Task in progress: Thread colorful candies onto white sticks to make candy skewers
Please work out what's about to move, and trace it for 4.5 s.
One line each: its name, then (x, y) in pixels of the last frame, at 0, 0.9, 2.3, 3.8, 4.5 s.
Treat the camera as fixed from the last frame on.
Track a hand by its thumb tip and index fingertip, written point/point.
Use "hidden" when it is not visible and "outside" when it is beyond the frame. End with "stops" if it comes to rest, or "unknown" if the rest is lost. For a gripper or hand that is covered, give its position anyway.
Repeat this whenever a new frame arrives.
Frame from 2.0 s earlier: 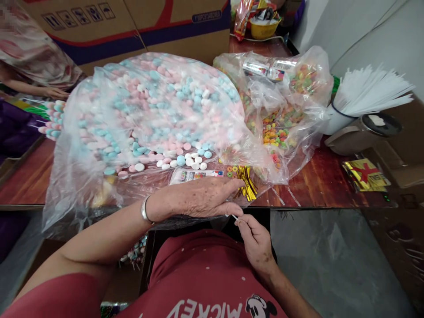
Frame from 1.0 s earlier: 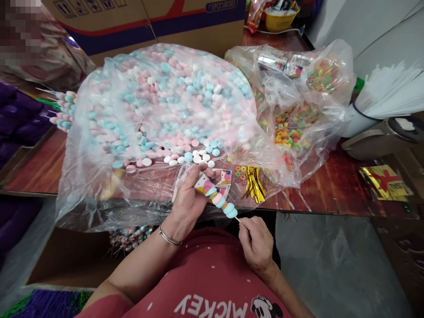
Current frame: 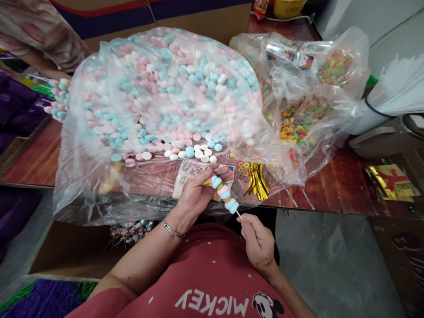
clear printed candy wrapper: (207, 179) (207, 165) (214, 177) (210, 171) (210, 174)
left hand: (214, 168)/(217, 166) (235, 183)/(237, 184) (216, 155)/(215, 155) (224, 161)/(221, 163) (215, 156)/(215, 155)
right hand: (244, 221)/(236, 222) (239, 218)/(232, 227) (242, 215)/(234, 222) (236, 214)/(230, 218) (239, 209)/(234, 220)

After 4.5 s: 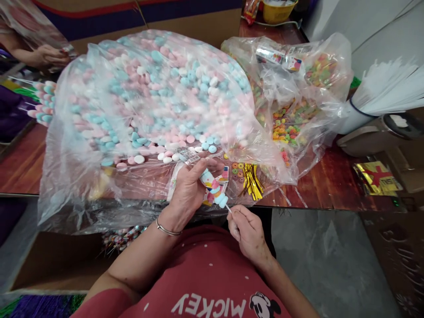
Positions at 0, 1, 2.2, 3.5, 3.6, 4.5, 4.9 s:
colorful candy skewer: (215, 188) (217, 194) (221, 186) (244, 176) (243, 176) (257, 171) (244, 165)
clear printed candy wrapper: (204, 176) (204, 177) (214, 176) (245, 172) (244, 172) (255, 174) (243, 168)
left hand: (207, 158)/(208, 156) (212, 161)/(210, 170) (237, 185)/(230, 184) (247, 205)/(242, 220) (248, 207)/(241, 221) (240, 207)/(240, 220) (240, 206)/(237, 222)
right hand: (234, 209)/(229, 221) (232, 216)/(227, 216) (233, 204)/(228, 210) (239, 196)/(237, 194) (239, 194)/(235, 199) unknown

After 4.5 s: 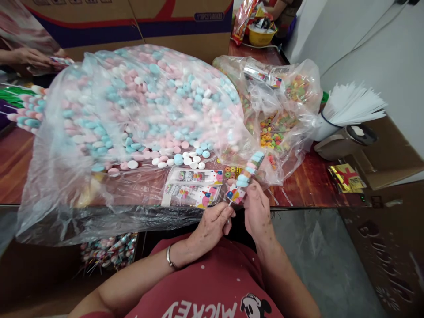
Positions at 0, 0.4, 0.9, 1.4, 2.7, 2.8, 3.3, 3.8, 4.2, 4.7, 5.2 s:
colorful candy skewer: (248, 172) (236, 167) (225, 191) (213, 217) (195, 210) (196, 210) (196, 212) (196, 216) (198, 214) (214, 208) (215, 210)
clear printed candy wrapper: (246, 176) (235, 170) (225, 192) (213, 217) (195, 210) (196, 210) (196, 212) (196, 216) (198, 214) (214, 208) (215, 210)
gold twist tie: hidden hidden hidden hidden hidden hidden hidden hidden (238, 174) (228, 187) (228, 189)
left hand: (233, 206)/(234, 219) (233, 206)/(231, 221) (225, 234)/(236, 218) (220, 230)/(207, 234) (207, 193)/(202, 197) (208, 194)/(203, 198) (208, 196)/(203, 200) (208, 198)/(203, 203) (209, 197)/(204, 201) (227, 189)/(222, 191) (227, 201)/(225, 202)

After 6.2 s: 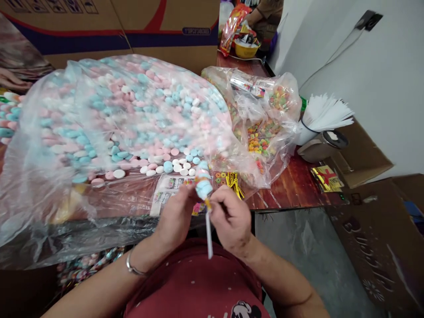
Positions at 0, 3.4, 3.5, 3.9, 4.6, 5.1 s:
small bunch of white sticks: hidden (277, 147) (216, 196) (196, 192) (206, 213) (205, 214)
left hand: (184, 189)/(211, 198) (176, 203)/(200, 217) (193, 180)/(219, 195) (201, 170)/(205, 177) (216, 209)/(220, 220) (214, 209)/(219, 219)
right hand: (214, 197)/(212, 207) (247, 174)/(248, 176) (216, 208)/(223, 205) (199, 238)/(198, 222) (218, 191)/(216, 189) (212, 192)/(212, 194)

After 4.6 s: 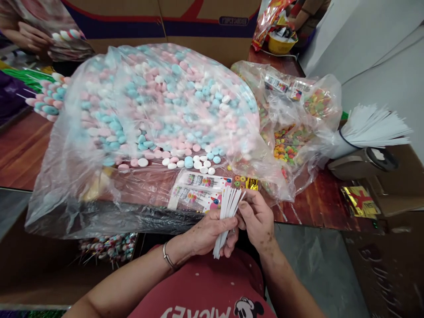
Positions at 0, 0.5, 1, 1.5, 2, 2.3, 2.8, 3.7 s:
right hand: (241, 200)/(237, 196) (233, 199)/(232, 200) (233, 201)/(231, 203) (233, 202)/(232, 204) (242, 200)/(242, 192) (240, 199)/(235, 199) unknown

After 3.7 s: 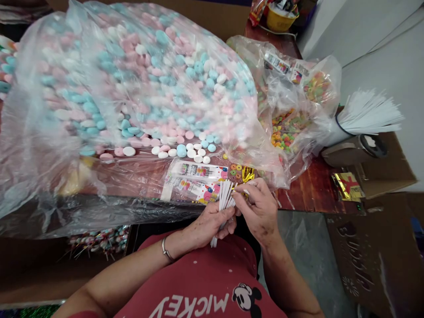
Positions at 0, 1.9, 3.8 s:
left hand: (236, 206)/(235, 219) (232, 204)/(236, 214) (245, 200)/(235, 215)
right hand: (237, 191)/(233, 191) (233, 190)/(229, 193) outside/(209, 265)

